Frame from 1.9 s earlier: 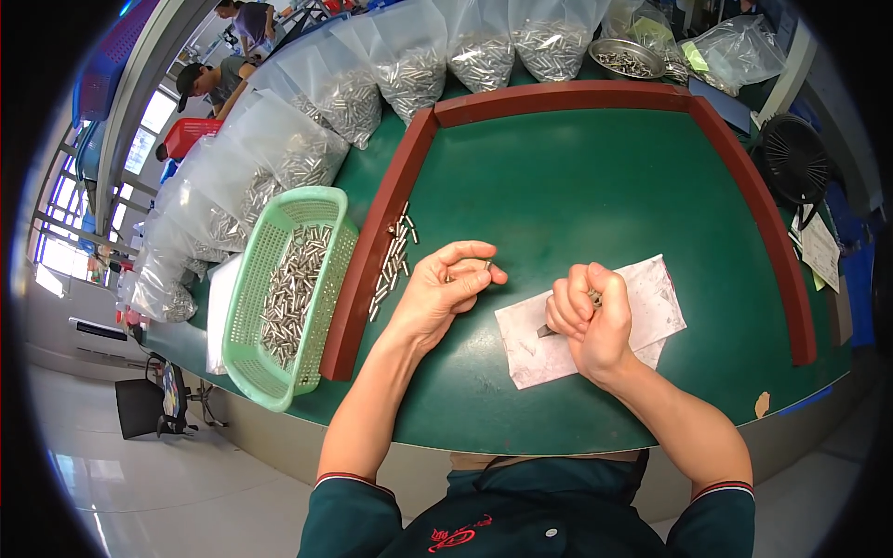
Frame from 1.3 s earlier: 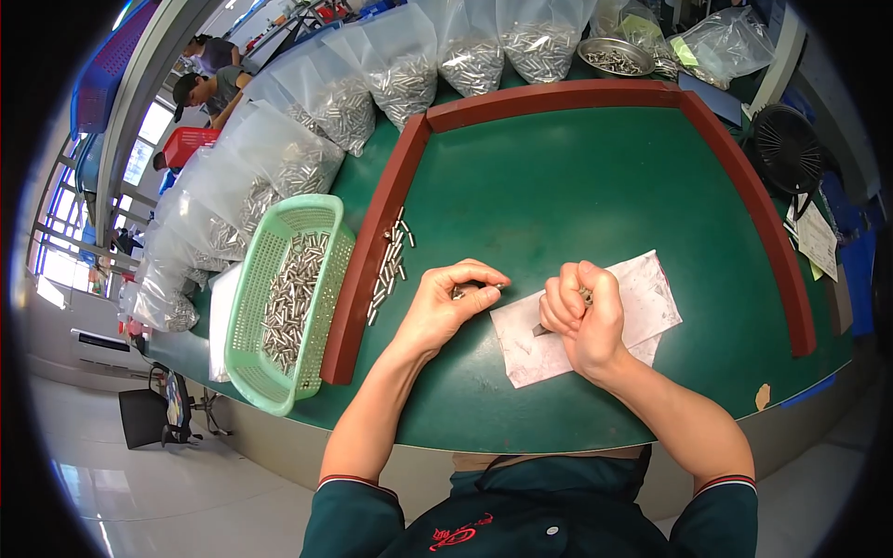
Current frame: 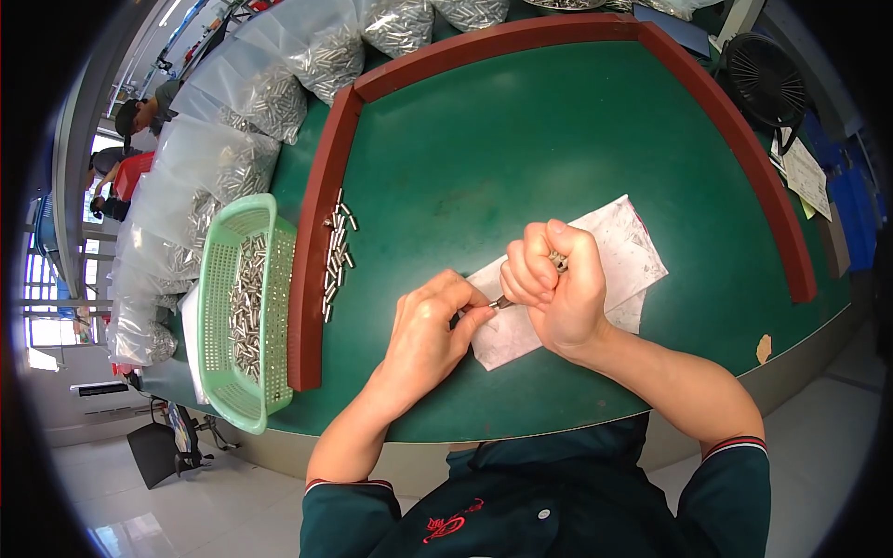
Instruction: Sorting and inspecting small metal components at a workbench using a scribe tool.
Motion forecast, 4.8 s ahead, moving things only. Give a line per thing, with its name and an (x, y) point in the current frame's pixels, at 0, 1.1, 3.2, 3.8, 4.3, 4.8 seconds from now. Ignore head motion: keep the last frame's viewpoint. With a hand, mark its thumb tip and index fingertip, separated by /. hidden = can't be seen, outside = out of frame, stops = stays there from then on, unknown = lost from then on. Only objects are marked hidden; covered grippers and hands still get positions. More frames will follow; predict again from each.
metal scribe tool: (530, 283) (523, 285) (529, 287) (513, 292) (522, 291) (528, 285)
small metal pins: (483, 307) (429, 284) hidden hidden hidden hidden
small metal pin: hidden hidden (490, 308) (490, 306) (452, 276) hidden
left hand: (483, 312)/(476, 307) (424, 252)/(446, 264) (482, 316)/(471, 316) (487, 313)/(473, 316) (442, 273)/(460, 271) (237, 246)/(250, 237)
right hand: (548, 220)/(552, 281) (537, 229)/(548, 285) (546, 224)/(550, 286) (518, 253)/(532, 300) (534, 239)/(549, 294) (542, 231)/(551, 286)

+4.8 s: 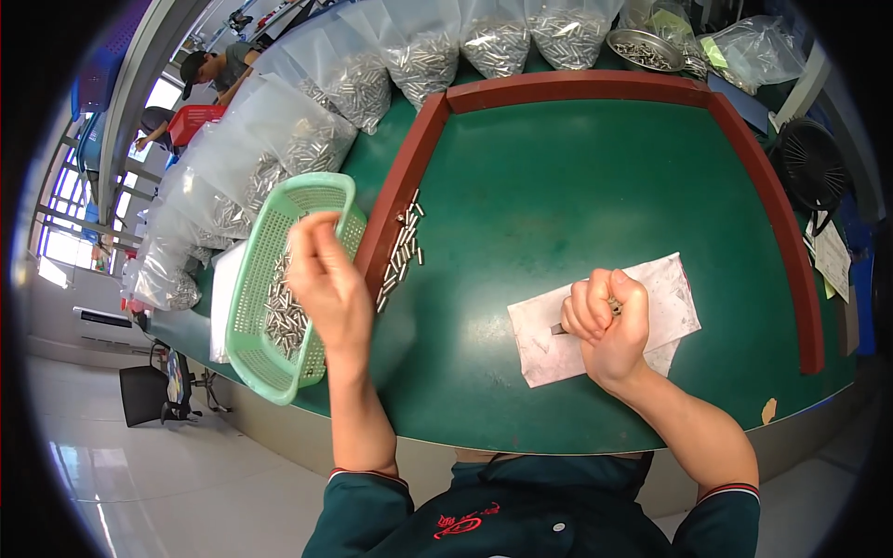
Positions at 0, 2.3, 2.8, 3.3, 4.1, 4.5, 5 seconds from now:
small metal pins: hidden hidden hidden hidden (498, 273) (502, 304) (537, 324)
left hand: (317, 221)/(330, 215) (505, 290)/(512, 282) (470, 258)/(480, 261) (411, 251)/(402, 258) (490, 273)/(497, 269) (520, 311)/(516, 308) (529, 330)/(518, 327)

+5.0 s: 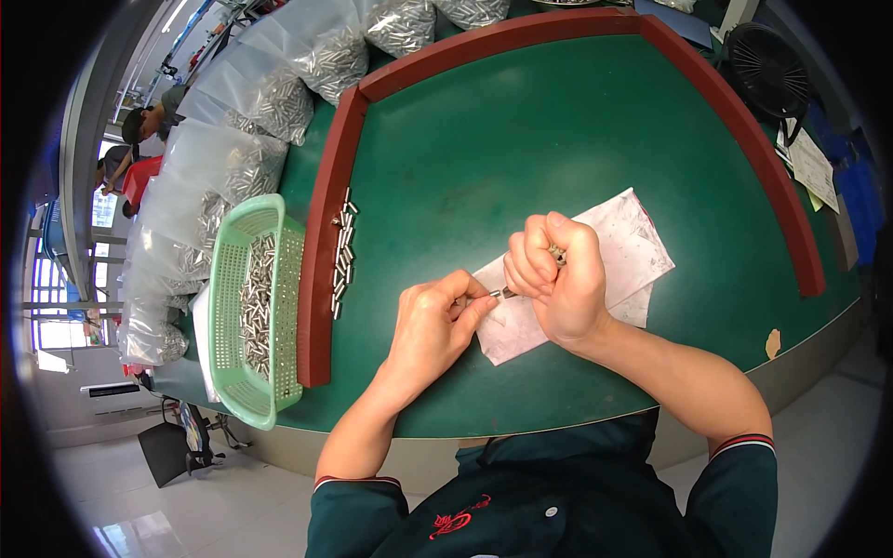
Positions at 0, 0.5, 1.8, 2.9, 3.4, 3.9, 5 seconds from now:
left hand: (485, 303)/(472, 301) (484, 303)/(473, 303) (354, 198)/(346, 207) (424, 257)/(430, 253) (430, 253)/(434, 243) (424, 242)/(445, 235) (381, 219)/(371, 226)
right hand: (549, 212)/(551, 272) (547, 210)/(549, 270) (537, 221)/(550, 271) (535, 226)/(547, 275) unknown

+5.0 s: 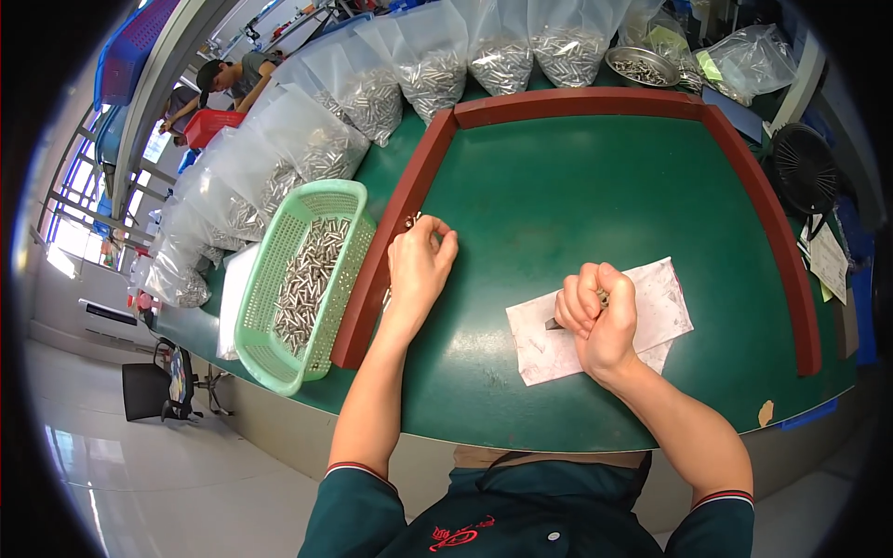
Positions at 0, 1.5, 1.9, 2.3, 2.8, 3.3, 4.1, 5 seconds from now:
small metal pins: hidden (523, 330) (523, 331) (523, 331) (520, 335) (518, 326) (513, 301) hidden
left hand: (448, 236)/(438, 240) (525, 336)/(516, 325) (526, 336)/(514, 331) (526, 335)/(515, 332) (527, 335)/(518, 334) (524, 325)/(518, 326) (510, 287)/(524, 310) (407, 242)/(407, 242)
right hand: (597, 262)/(595, 311) (606, 264)/(597, 314) (603, 264)/(594, 315) (600, 266)/(594, 315) (578, 278)/(578, 326) (586, 272)/(584, 320) unknown

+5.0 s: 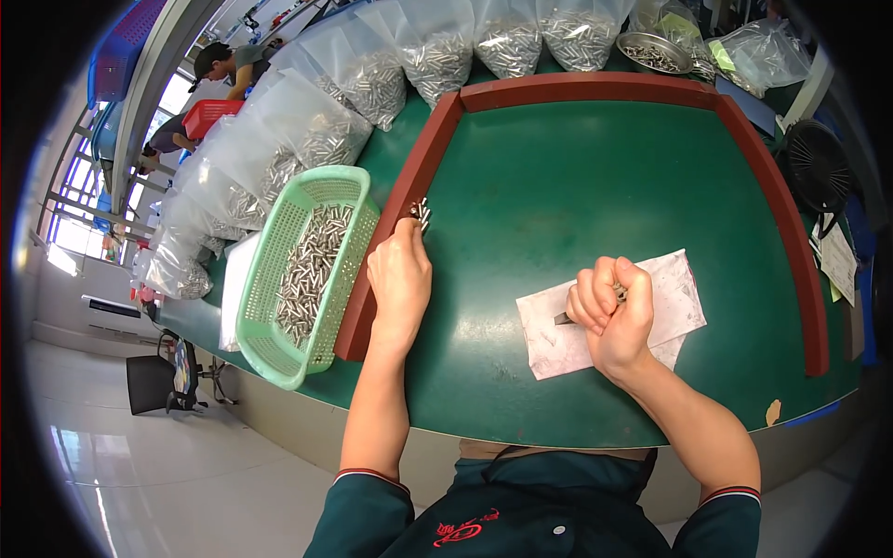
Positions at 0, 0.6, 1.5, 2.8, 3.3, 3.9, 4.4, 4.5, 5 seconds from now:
small metal pins: hidden (462, 248) (486, 262) (544, 325) stops
left hand: (414, 229)/(414, 229) (456, 255)/(450, 250) (472, 268)/(470, 261) (534, 338)/(525, 326) (531, 335)/(525, 327) (534, 337)/(527, 334) stops

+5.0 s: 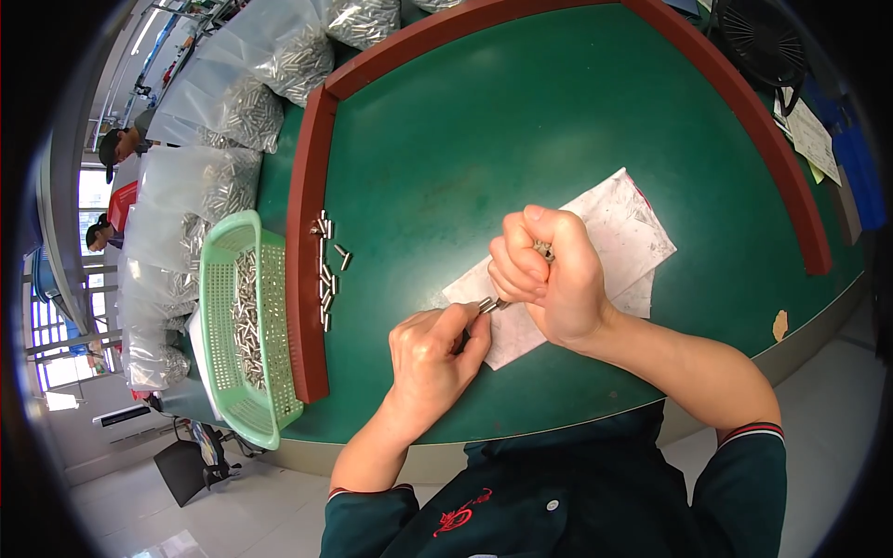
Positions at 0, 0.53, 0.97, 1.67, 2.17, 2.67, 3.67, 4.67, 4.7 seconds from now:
small metal pins: (486, 304) (477, 309) (454, 293) (414, 266) (419, 272) hidden hidden hidden hidden
left hand: (477, 320)/(469, 323) (475, 322)/(467, 324) (477, 308)/(466, 324) (407, 245)/(428, 252) (409, 248)/(440, 246) (201, 305)/(189, 302) (361, 265)/(352, 264) (386, 216)/(386, 204) (388, 218)/(386, 209)

